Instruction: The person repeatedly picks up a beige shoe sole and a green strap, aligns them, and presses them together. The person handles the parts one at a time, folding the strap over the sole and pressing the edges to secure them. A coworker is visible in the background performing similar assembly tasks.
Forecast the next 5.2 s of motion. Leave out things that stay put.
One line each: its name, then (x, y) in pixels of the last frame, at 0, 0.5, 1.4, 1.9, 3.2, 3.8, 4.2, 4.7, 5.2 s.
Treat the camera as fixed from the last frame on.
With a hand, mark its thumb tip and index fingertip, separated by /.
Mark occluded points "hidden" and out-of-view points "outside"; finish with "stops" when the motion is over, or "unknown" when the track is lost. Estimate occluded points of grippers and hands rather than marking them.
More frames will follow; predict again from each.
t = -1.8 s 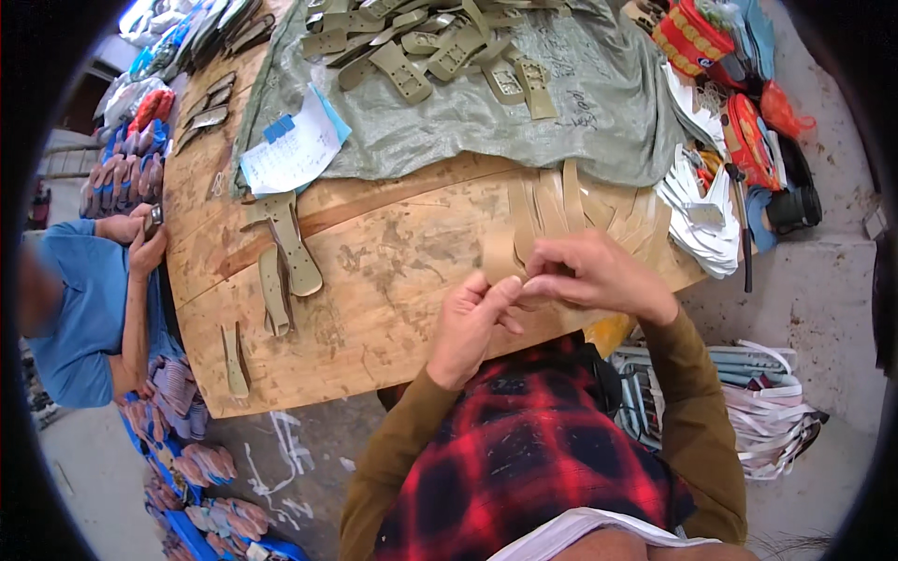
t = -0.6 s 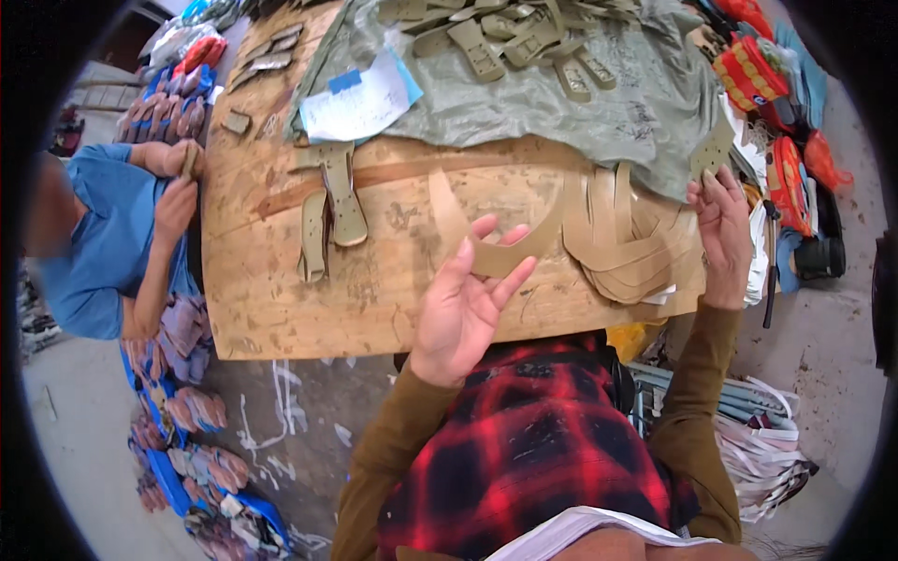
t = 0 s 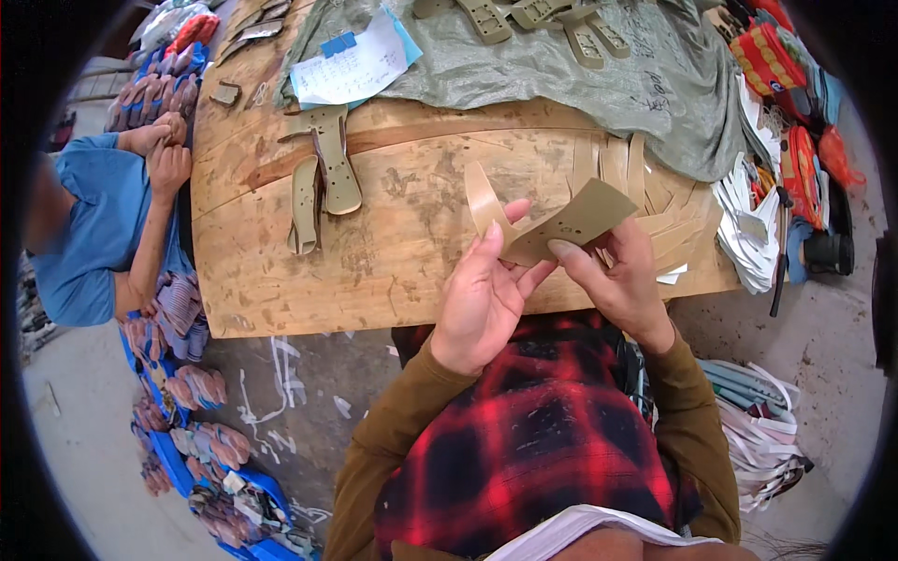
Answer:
olive green perforated piece: (571, 224) (563, 233) (543, 277) (538, 274) (530, 277) (500, 300) (486, 295) (505, 281) (482, 272)
beige V-shaped strip: (505, 241) (504, 237) (507, 266) (502, 276) (511, 256) (510, 245) (500, 255) (517, 257) (499, 258)
left hand: (490, 225)/(525, 204) (496, 227)/(530, 206) (504, 276)/(513, 256) (491, 288)/(509, 261) (516, 288)/(523, 274) (520, 311)/(491, 285) (499, 293)/(476, 280) (500, 278)/(489, 270) (495, 276)/(480, 261)
right hand: (560, 249)/(563, 207) (557, 253)/(549, 213) (549, 292)/(553, 276) (544, 293)/(548, 278) (538, 304)/(525, 267) (518, 262)/(496, 262) (516, 255)/(502, 249) (533, 258)/(514, 251) (601, 227)/(569, 214)

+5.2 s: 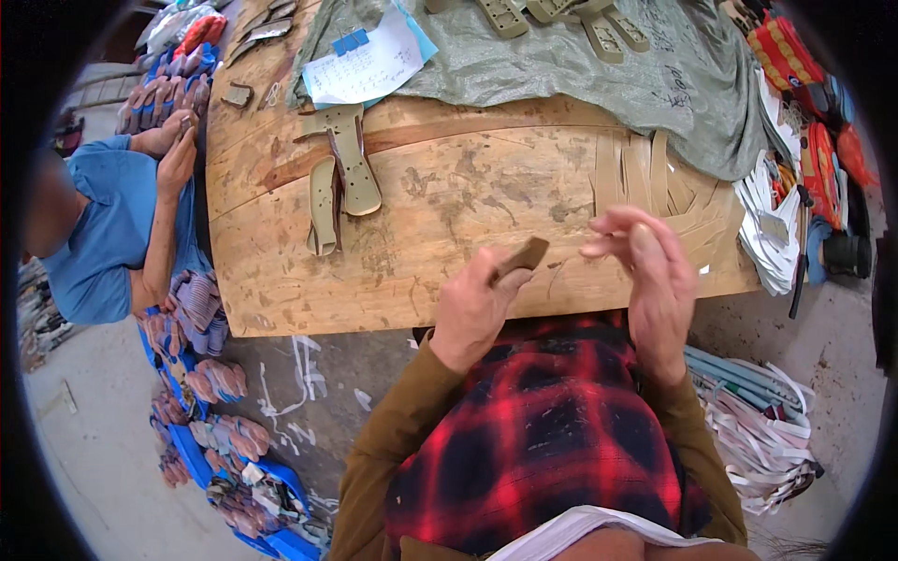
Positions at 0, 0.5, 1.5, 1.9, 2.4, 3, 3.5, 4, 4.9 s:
olive green perforated piece: (505, 273) (528, 298) (257, 186) (257, 186) hidden hidden hidden hidden hidden
beige V-shaped strip: (522, 259) (547, 289) (267, 185) (267, 185) hidden hidden hidden hidden hidden
olive green perforated piece: (602, 38) (602, 38) (602, 38) (602, 38) (607, 37) (594, 223) (575, 229) (577, 243) (552, 298)
beige V-shaped strip: hidden hidden (629, 227) (621, 213) (508, 216) (521, 239) (516, 246) (517, 247) (543, 279)
left hand: (518, 277)/(502, 261) (537, 306)/(536, 305) (549, 230)/(554, 238) (598, 245)/(598, 247) (485, 216)/(506, 189) (503, 225)/(535, 203) (501, 237)/(532, 210) (504, 238)/(542, 213) (520, 302)/(535, 275)
right hand: (626, 233)/(593, 218) (588, 217)/(581, 231) (636, 190)/(645, 174) (630, 240)/(642, 229) outside/(605, 16) (578, 245)/(586, 201) (559, 252)/(571, 210) (563, 259)/(580, 227) (570, 306)/(573, 289)

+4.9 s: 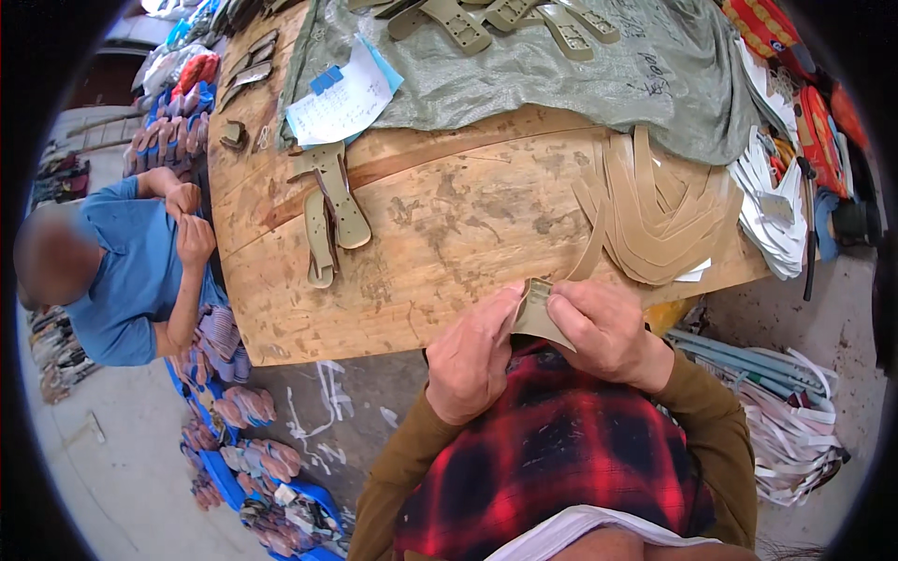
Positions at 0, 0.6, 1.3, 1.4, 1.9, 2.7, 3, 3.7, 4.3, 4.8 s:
olive green perforated piece: (537, 313) (534, 296) (532, 286) (521, 298) (517, 325) (541, 295) (550, 288) (540, 306) (362, 263) (362, 263)
beige V-shaped strip: (521, 297) (508, 281) (505, 279) (496, 301) (543, 265) (551, 271) (561, 269) (520, 285) (362, 245) (362, 245)
left hand: (502, 321)/(511, 294) (487, 299)/(523, 279) (524, 298)/(529, 262) (534, 314)/(542, 263) (522, 323)/(513, 314) (530, 286)/(515, 280) (545, 295)/(527, 272) (545, 300)/(545, 285) (472, 246)/(468, 225) (619, 290)/(631, 252)
right hand: (554, 320)/(551, 305) (540, 317)/(528, 275) (537, 312)/(535, 283) (532, 312)/(522, 283) (537, 274)/(520, 265) (553, 269)/(537, 267) (576, 262)/(544, 259) (573, 244)/(564, 252) (651, 252)/(664, 242) (655, 242)/(668, 238)

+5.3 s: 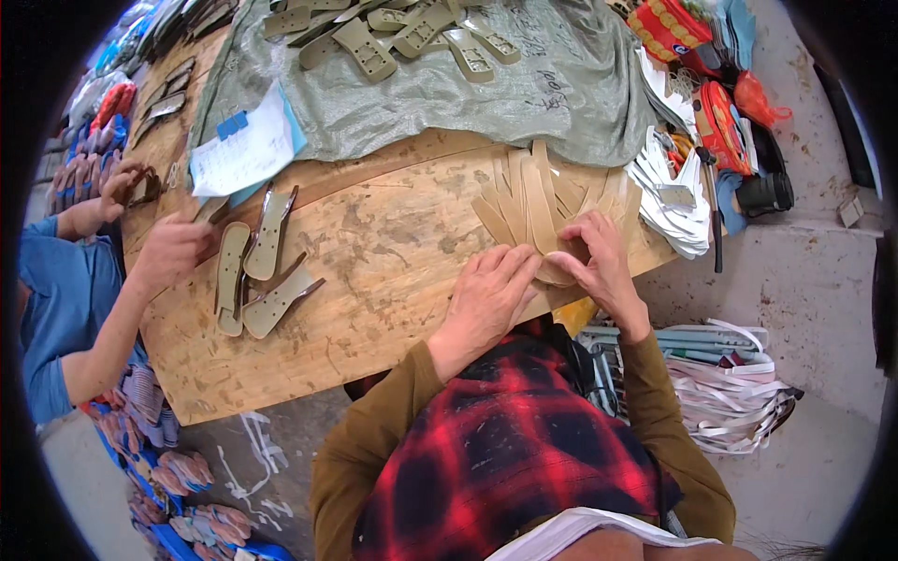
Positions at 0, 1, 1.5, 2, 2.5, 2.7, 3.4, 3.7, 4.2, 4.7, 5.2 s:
olive green perforated piece: (470, 58) (463, 54) (545, 72) (480, 258) (491, 272) (492, 273) (479, 348) (469, 340) (464, 322) (454, 323) (447, 317)
beige V-shaped strip: (554, 268) (430, 245) (415, 272) (420, 291) (431, 301) (431, 301) (432, 317) (440, 330) (444, 316) (429, 320) (426, 298)
left hand: (528, 295)/(537, 258) (415, 245)/(432, 227) (384, 267)/(412, 236) (406, 279)/(438, 249) (418, 287)/(450, 261) (421, 288)/(453, 261) (429, 327)/(423, 335) (440, 344)/(440, 318) (428, 329)/(432, 311) (418, 336)/(417, 320) (421, 329)/(423, 299)
right hand: (563, 247)/(572, 239) (456, 49)/(491, 50) (544, 72)/(541, 80) (480, 286)/(473, 240) (486, 295)/(479, 259) (488, 297)/(481, 262) (493, 350)/(485, 336) (485, 344)/(477, 327) (478, 332)/(470, 311) (464, 338)/(461, 316) (458, 333)/(453, 309)

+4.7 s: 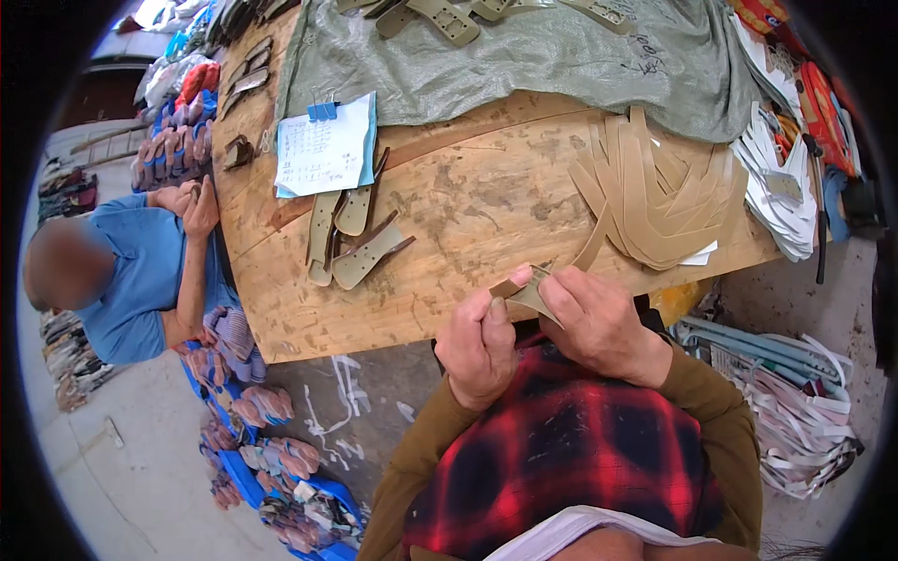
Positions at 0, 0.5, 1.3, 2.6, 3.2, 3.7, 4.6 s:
olive green perforated piece: (535, 293) (528, 286) (545, 275) (522, 290) (545, 270) (530, 258) (401, 256)
beige V-shaped strip: (507, 288) (507, 264) (526, 252) (553, 238) (559, 245) (505, 257) (382, 250)
left hand: (494, 302)/(496, 286) (496, 296)/(504, 264) (507, 224)/(530, 226) (501, 284)/(500, 278) (522, 273)/(517, 261) (534, 272)/(530, 258) (401, 267)/(388, 252)
right hand: (546, 310)/(543, 286) (540, 304)/(536, 278) (551, 295)/(540, 253) (534, 247)/(524, 242) (564, 243)/(541, 244) (555, 243)/(534, 253) (642, 220)/(650, 212)

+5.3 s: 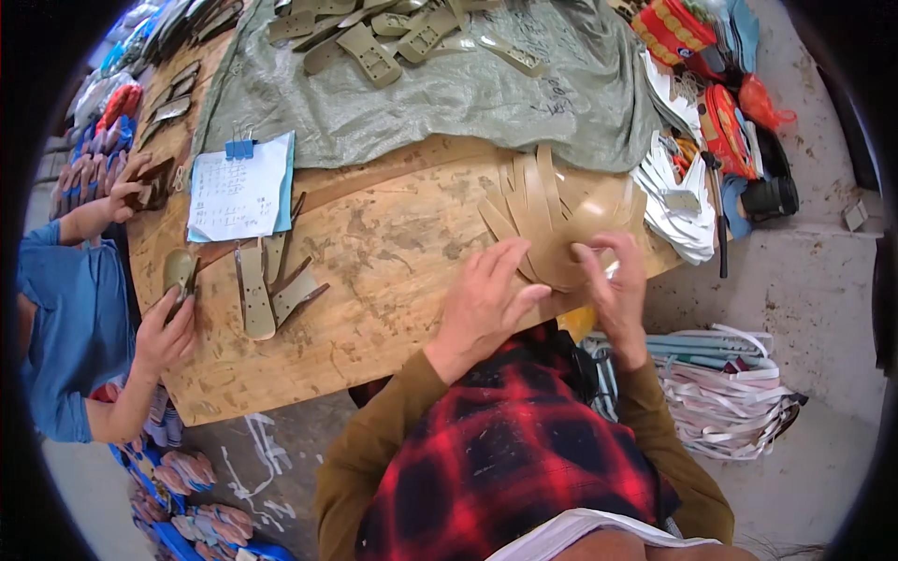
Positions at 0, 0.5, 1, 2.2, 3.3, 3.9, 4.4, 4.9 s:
olive green perforated piece: (515, 55) (511, 55) (597, 49) (478, 286) (458, 328) (453, 323) (456, 300) (418, 348)
beige V-shaped strip: (564, 271) (407, 253) (420, 284) (422, 308) (430, 328) (430, 296) (431, 293) (427, 283)
left hand: (532, 278)/(523, 244) (393, 248)/(413, 232) (391, 279)/(422, 251) (415, 299)/(450, 276) (428, 341)/(426, 309) (428, 316)/(439, 309) (441, 310)/(445, 272) (427, 340)/(410, 326)
right hand: (581, 250)/(591, 246) (508, 49)/(529, 41) (620, 66)/(604, 62) (476, 315)/(458, 284) (474, 325)/(463, 301) (460, 355)/(435, 309) (465, 330)/(442, 292) (444, 290)/(424, 287)

